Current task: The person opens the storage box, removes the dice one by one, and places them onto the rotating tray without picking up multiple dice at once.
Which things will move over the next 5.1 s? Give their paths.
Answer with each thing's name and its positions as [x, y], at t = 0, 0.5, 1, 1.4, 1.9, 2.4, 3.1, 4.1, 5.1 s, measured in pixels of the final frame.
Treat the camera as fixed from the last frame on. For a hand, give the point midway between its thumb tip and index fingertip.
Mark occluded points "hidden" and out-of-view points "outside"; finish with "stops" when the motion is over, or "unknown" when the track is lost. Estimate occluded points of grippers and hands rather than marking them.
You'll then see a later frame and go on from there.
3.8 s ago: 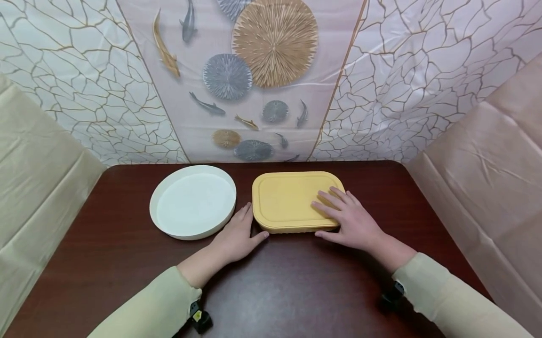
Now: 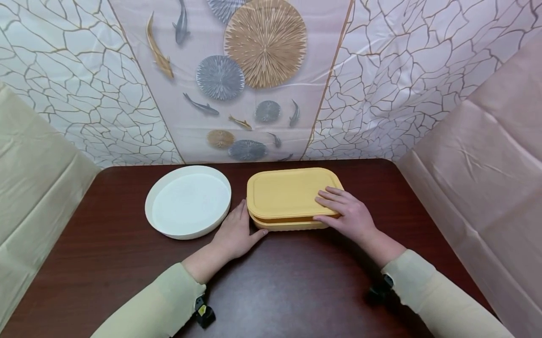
yellow box lid: [295, 192] [299, 186] [316, 176] [337, 168] [361, 170] [375, 182] [382, 193] [372, 201] [368, 202]
right hand: [321, 208] [327, 199] [352, 184] [374, 185] [394, 181] [415, 191] [424, 205] [407, 217] [405, 218]

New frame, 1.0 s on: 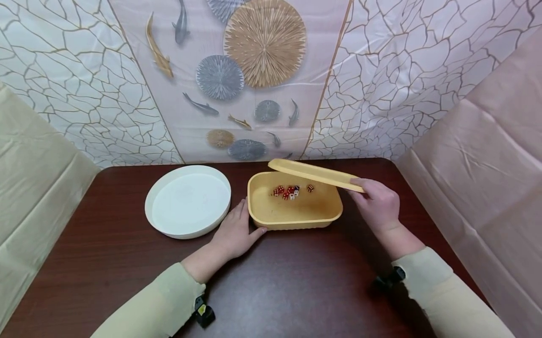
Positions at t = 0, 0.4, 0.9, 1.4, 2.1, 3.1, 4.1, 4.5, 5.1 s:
yellow box lid: [315, 175] [336, 167] [360, 169] [374, 181] [381, 192] [371, 200] stops
right hand: [352, 183] [373, 184] [393, 180] [413, 190] [423, 204] [406, 216] [404, 216] [401, 202] [356, 181]

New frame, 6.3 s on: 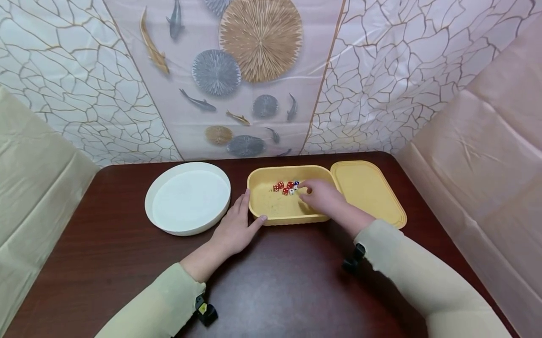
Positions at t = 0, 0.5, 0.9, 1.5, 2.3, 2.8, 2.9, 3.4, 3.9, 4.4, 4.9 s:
white die: [291, 192] [291, 192] [291, 192] [290, 191] [290, 193] [291, 191] [291, 189] [285, 182] [264, 185] [234, 188] [208, 194]
right hand: [304, 190] [299, 193] [298, 193] [293, 192] [293, 193] [295, 190] [295, 189] [289, 182] [266, 184] [238, 187] [214, 194]

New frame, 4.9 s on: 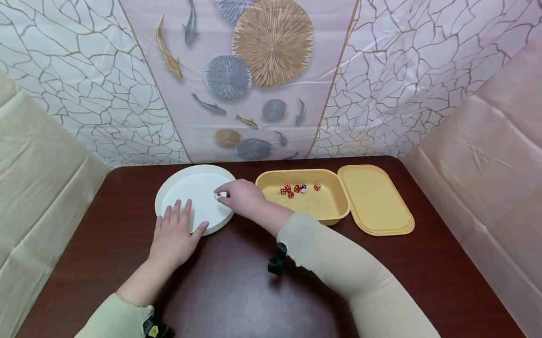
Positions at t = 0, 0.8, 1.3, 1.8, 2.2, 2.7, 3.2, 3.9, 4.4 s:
white die: [217, 196] [211, 210] stops
right hand: [222, 196] [221, 210] [219, 209] [225, 194] [257, 182] [302, 187] [306, 191] [309, 191] [310, 192]

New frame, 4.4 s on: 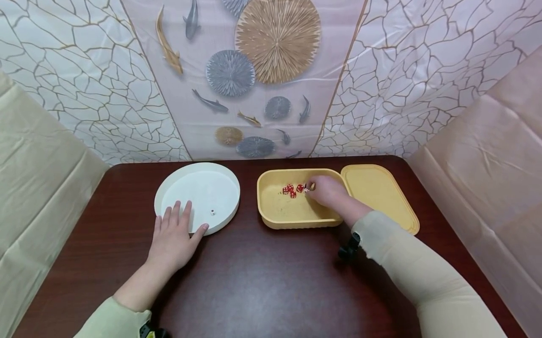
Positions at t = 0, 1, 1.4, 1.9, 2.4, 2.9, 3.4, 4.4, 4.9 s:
white die: [307, 192] [308, 191] [307, 190] [303, 184] [274, 177] [240, 181] [216, 199] [217, 205] [217, 205]
right hand: [312, 192] [313, 192] [311, 189] [307, 184] [277, 178] [244, 181] [222, 198] [223, 196] [258, 181]

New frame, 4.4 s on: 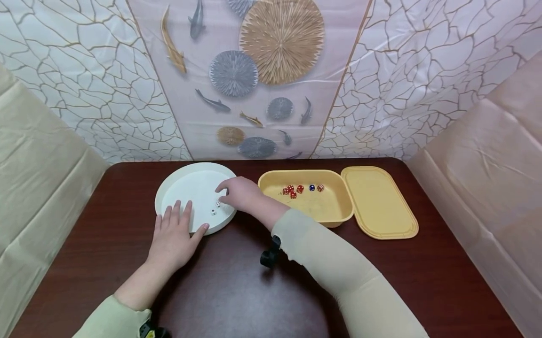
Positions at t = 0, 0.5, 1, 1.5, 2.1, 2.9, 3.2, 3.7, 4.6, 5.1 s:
red die: [293, 195] [293, 195] [293, 195] [293, 195] [292, 195] [291, 192] [285, 181] [246, 179] [214, 193] [214, 194]
right hand: [224, 196] [259, 181] [298, 186] [300, 193] [298, 196] [297, 193] [290, 182] [253, 181] [223, 193] [222, 191]

